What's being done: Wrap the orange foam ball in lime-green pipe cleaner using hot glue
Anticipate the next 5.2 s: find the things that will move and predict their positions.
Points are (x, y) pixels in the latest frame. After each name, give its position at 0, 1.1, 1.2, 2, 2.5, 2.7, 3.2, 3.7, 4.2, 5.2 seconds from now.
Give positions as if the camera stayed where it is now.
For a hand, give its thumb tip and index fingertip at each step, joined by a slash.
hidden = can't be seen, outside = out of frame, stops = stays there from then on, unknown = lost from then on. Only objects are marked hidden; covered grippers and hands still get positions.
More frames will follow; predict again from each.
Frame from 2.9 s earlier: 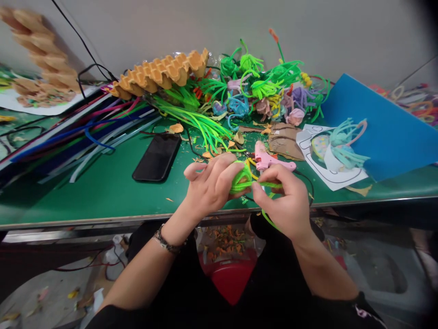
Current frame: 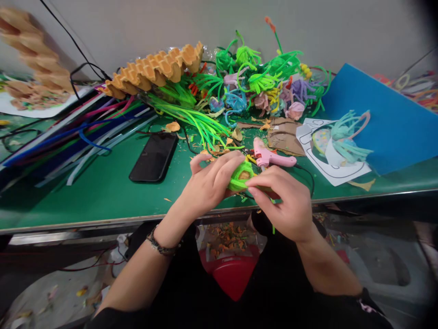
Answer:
foam ball wrapped in lime-green pipe cleaner: (241, 177) (227, 164) (226, 161) (225, 162) (223, 160) (219, 159) (223, 161) (221, 159) (223, 160) (231, 164)
pink hot glue gun: (268, 156) (292, 135) (296, 135) (291, 167) (293, 163) (294, 162) (292, 167) (294, 163) (290, 132) (277, 137)
left hand: (243, 183)/(251, 153) (232, 171)/(232, 143) (232, 168)/(230, 141) (228, 166)/(231, 140) (225, 166)/(228, 139) (224, 165)/(222, 136) (225, 166)/(229, 141) (226, 166)/(225, 139) (224, 163)/(229, 143) (224, 163)/(233, 150)
right hand: (250, 190)/(242, 192) (284, 146)/(287, 137) (284, 148)/(284, 147) (274, 175)/(282, 165) (275, 170)/(282, 165) (278, 169)/(283, 165) (275, 174)/(283, 163) (277, 170)/(286, 165) (284, 145)/(289, 132) (243, 176)/(242, 163)

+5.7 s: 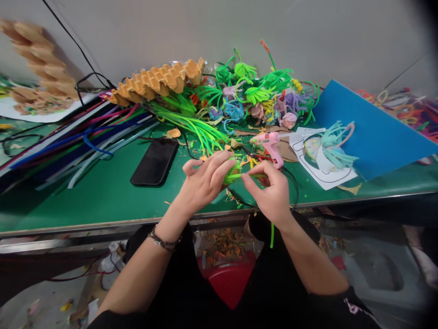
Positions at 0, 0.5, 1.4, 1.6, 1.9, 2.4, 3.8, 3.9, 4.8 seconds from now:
foam ball wrapped in lime-green pipe cleaner: (232, 172) (234, 175) (238, 180) (242, 184) (246, 178) (245, 185) (232, 176) (234, 181) (219, 164)
pink hot glue gun: (270, 144) (270, 144) (270, 144) (270, 144) (270, 144) (270, 144) (270, 144) (270, 144) (281, 147)
left hand: (227, 171)/(235, 162) (227, 174)/(236, 166) (243, 196)/(241, 162) (240, 198)/(243, 155) (245, 199)/(245, 153) (243, 187)/(254, 159) (240, 179)/(241, 154) (240, 183)/(243, 158) (226, 166)/(222, 138)
right hand: (242, 174)/(249, 180) (245, 177)/(251, 182) (237, 199)/(243, 162) (234, 198)/(244, 165) (241, 190)/(243, 167) (237, 195)/(239, 172) (280, 309)/(280, 314) (283, 184)/(281, 193) (264, 163)/(295, 155)

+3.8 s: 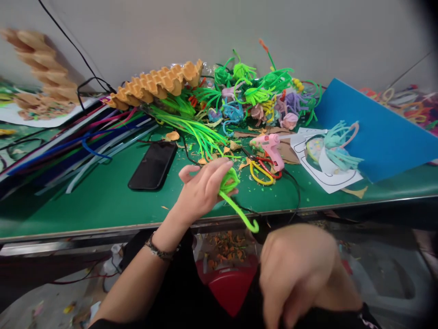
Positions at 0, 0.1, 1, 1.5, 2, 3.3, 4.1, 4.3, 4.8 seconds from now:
foam ball wrapped in lime-green pipe cleaner: (229, 181) (231, 187) (215, 168) (215, 169) (213, 167) (215, 169) (224, 175) (229, 180) (231, 182)
pink hot glue gun: (270, 146) (270, 146) (281, 149) (271, 161) (270, 160) (270, 144) (270, 148) stops
left hand: (237, 183)/(237, 158) (238, 188)/(239, 164) (223, 170)/(217, 142) (225, 171)/(215, 141) (222, 170)/(213, 140) (220, 170)/(216, 141) (230, 177)/(229, 154) (238, 182)/(235, 159) (246, 194)/(238, 158)
right hand: (279, 328)/outside (283, 189)/(280, 199) (263, 167)/(296, 158) (260, 178)/(286, 169) (265, 178)/(284, 170) (272, 164)/(266, 152) (243, 188)/(245, 198) (249, 182)/(253, 195) (248, 181)/(255, 192)

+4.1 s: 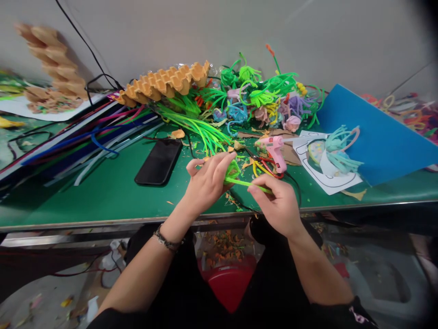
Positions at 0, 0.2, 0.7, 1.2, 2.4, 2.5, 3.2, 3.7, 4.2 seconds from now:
foam ball wrapped in lime-green pipe cleaner: (231, 172) (235, 177) (237, 180) (234, 177) (244, 188) (243, 189) (245, 193) (245, 194) (237, 186)
left hand: (236, 175)/(236, 152) (243, 179)/(242, 158) (251, 191)/(245, 156) (247, 185)/(240, 155) (251, 192)/(251, 167) (251, 193)/(251, 168) (242, 188)/(252, 177) (243, 191)/(255, 177) (257, 206)/(243, 162)
right hand: (248, 185)/(250, 195) (254, 180)/(258, 192) (253, 179)/(259, 189) (260, 179)/(254, 183) (255, 189)/(266, 200) (255, 190)/(267, 201) (253, 190)/(261, 195) (253, 191)/(264, 199) (259, 188)/(262, 188)

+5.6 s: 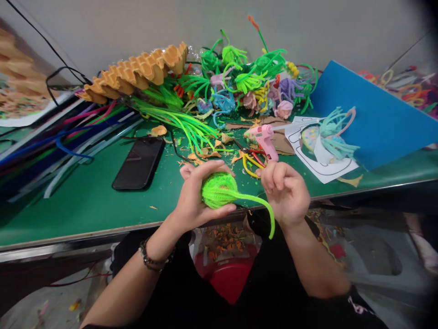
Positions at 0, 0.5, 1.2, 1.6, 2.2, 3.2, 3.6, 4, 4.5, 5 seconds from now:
foam ball wrapped in lime-green pipe cleaner: (219, 190) (218, 187) (216, 184) (220, 184) (223, 189) (209, 177) (207, 168) (229, 187) (227, 211) (214, 215)
left hand: (239, 209)/(226, 161) (237, 204)/(225, 160) (237, 204)/(218, 158) (237, 195)/(229, 165) (241, 205)/(225, 182) (224, 196)/(210, 155) (198, 159)/(207, 152) (241, 207)/(234, 169) (205, 223)/(206, 168) (180, 199)/(220, 180)
right hand: (277, 180)/(284, 194) (270, 182)/(278, 190) (267, 170)/(264, 175) (237, 192)/(237, 178) (237, 192)/(251, 199) (259, 180)/(262, 195) (246, 174)/(249, 185) (255, 197)/(245, 192) (299, 215)/(288, 212) (255, 248)/(249, 239)

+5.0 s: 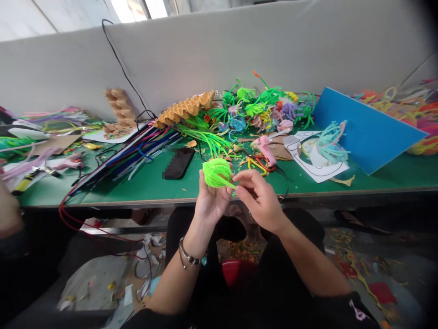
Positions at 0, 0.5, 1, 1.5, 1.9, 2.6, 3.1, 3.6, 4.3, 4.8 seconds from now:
foam ball wrapped in lime-green pipe cleaner: (217, 173) (218, 170) (210, 159) (214, 160) (221, 160) (208, 163) (202, 162) (213, 159) (211, 159) (208, 159)
left hand: (202, 163)/(223, 162) (209, 164)/(222, 163) (202, 154)/(214, 153) (213, 164)/(219, 149) (226, 170)/(226, 149) (215, 176)/(212, 151) (208, 175)/(208, 153) (205, 147)/(219, 153) (203, 150)/(220, 154) (201, 156)/(213, 155)
right hand: (235, 187)/(232, 181) (232, 177)/(233, 172) (222, 168)/(221, 163) (221, 157)/(229, 150) (226, 148)/(227, 148) (218, 163)/(206, 158) (215, 160)/(205, 150) (225, 147)/(225, 150) (222, 150)/(225, 153) (218, 151)/(221, 156)

